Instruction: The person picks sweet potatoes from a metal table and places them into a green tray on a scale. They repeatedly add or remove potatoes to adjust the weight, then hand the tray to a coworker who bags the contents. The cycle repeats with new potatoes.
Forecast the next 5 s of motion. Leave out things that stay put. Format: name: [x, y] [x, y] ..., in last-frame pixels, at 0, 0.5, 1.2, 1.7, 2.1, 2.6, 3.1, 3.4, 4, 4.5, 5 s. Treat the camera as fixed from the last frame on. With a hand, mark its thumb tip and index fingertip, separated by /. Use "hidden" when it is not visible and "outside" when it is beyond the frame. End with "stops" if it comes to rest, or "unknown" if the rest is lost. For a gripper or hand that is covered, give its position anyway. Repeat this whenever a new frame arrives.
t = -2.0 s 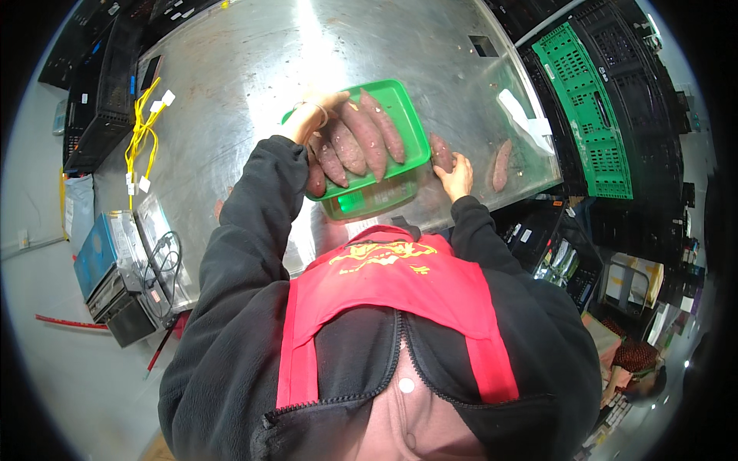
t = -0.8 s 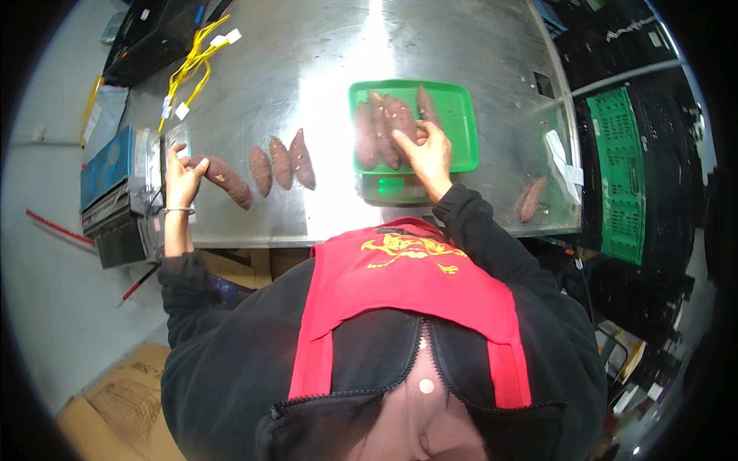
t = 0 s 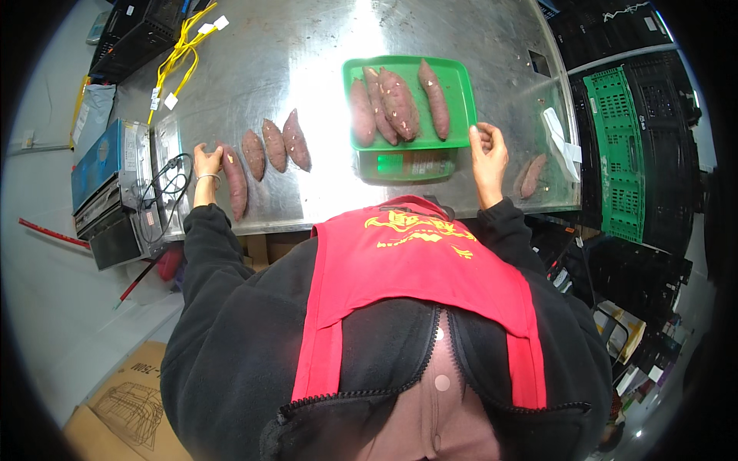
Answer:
slender purple sweet potato: [435, 100] [435, 100] [435, 100] [435, 100] [435, 100] [432, 96] [468, 97] [504, 140] [500, 149] [503, 138] [503, 138]
purple sweet potato with a pointed tip: [296, 141] [296, 141] [296, 141] [296, 141] [296, 141] [296, 141] [296, 139] [348, 105] [377, 109] stops
left hand: [220, 147]/[203, 143] [225, 168]/[209, 165] [278, 172]/[273, 168] [295, 169]/[290, 166] [297, 170]/[293, 168] [292, 169]/[289, 167] [307, 153]/[289, 156] [351, 140]/[324, 129] [331, 133]/[323, 123] [295, 136]/[296, 133] [339, 130]/[333, 123]
right hand: [469, 128]/[478, 125] [469, 134]/[472, 132] [462, 136]/[463, 136] [408, 126]/[423, 107] [390, 117]/[414, 84] [437, 111]/[454, 107] [468, 113]/[470, 116] [499, 148]/[500, 157] [489, 161]/[503, 163] [498, 167]/[509, 170] [497, 164]/[507, 165]

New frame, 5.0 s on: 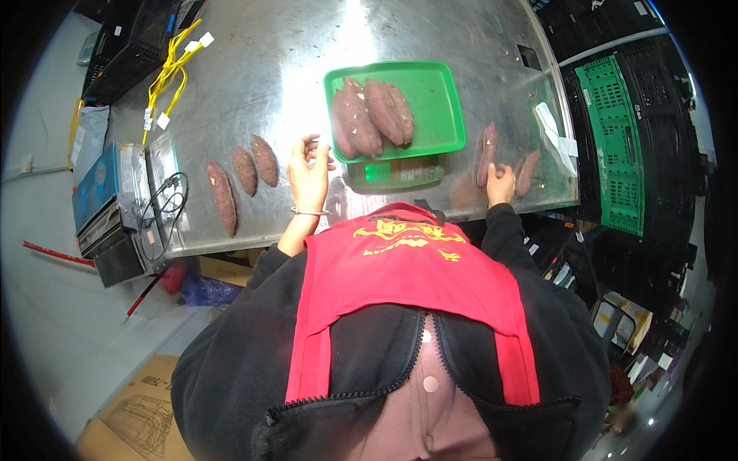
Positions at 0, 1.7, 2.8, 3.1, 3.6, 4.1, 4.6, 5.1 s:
plump sweet potato with pale nicks: [392, 112] [389, 111] [431, 102] stops
purple sweet potato with a pointed tip: [359, 120] [359, 120] [290, 143] [288, 151] [342, 118] [370, 111] stops
narrow sweet potato with a scarred tip: [363, 116] [363, 116] [363, 116] [366, 118] [394, 109] [494, 153] [470, 164] [475, 152]
left hand: [324, 144]/[319, 137] [264, 162]/[243, 155] [288, 148]/[271, 139] [290, 156]/[270, 145] [348, 131]/[321, 106] [385, 119]/[357, 84] [261, 180]/[246, 173] [258, 161]/[242, 158]
right hand: [490, 164]/[500, 164] [390, 111]/[409, 92] [371, 87]/[378, 78] [349, 83]/[364, 77] [392, 66]/[393, 68] [500, 123]/[505, 123] [476, 134]/[486, 134] [491, 140]/[498, 134]

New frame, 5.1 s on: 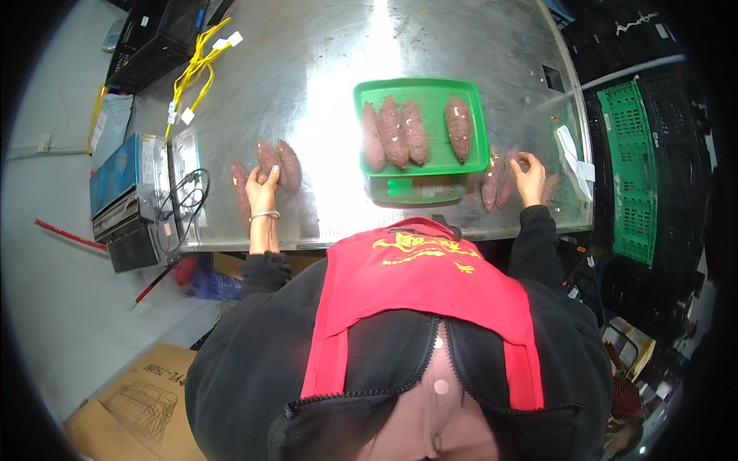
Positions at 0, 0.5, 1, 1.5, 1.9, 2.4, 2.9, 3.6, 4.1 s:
plump sweet potato with pale nicks: [459, 127] [461, 123] [439, 121] [440, 133] stops
short brownish sweet potato: [268, 161] [408, 117] [420, 119] [424, 130] stops
left hand: [282, 165]/[265, 160] [415, 134]/[384, 101] [425, 138]/[408, 108] [346, 121]/[336, 109] [313, 141]/[308, 134] [331, 158]/[327, 148] [293, 177]/[277, 174] [292, 168]/[269, 162] [291, 162]/[279, 164]
right hand: [511, 161]/[518, 156] [449, 132]/[471, 110] [434, 129]/[447, 112] [455, 133]/[460, 122] [479, 137]/[482, 131] [469, 140]/[473, 132] [464, 137]/[467, 130] [436, 150]/[449, 134] [483, 175]/[490, 171]

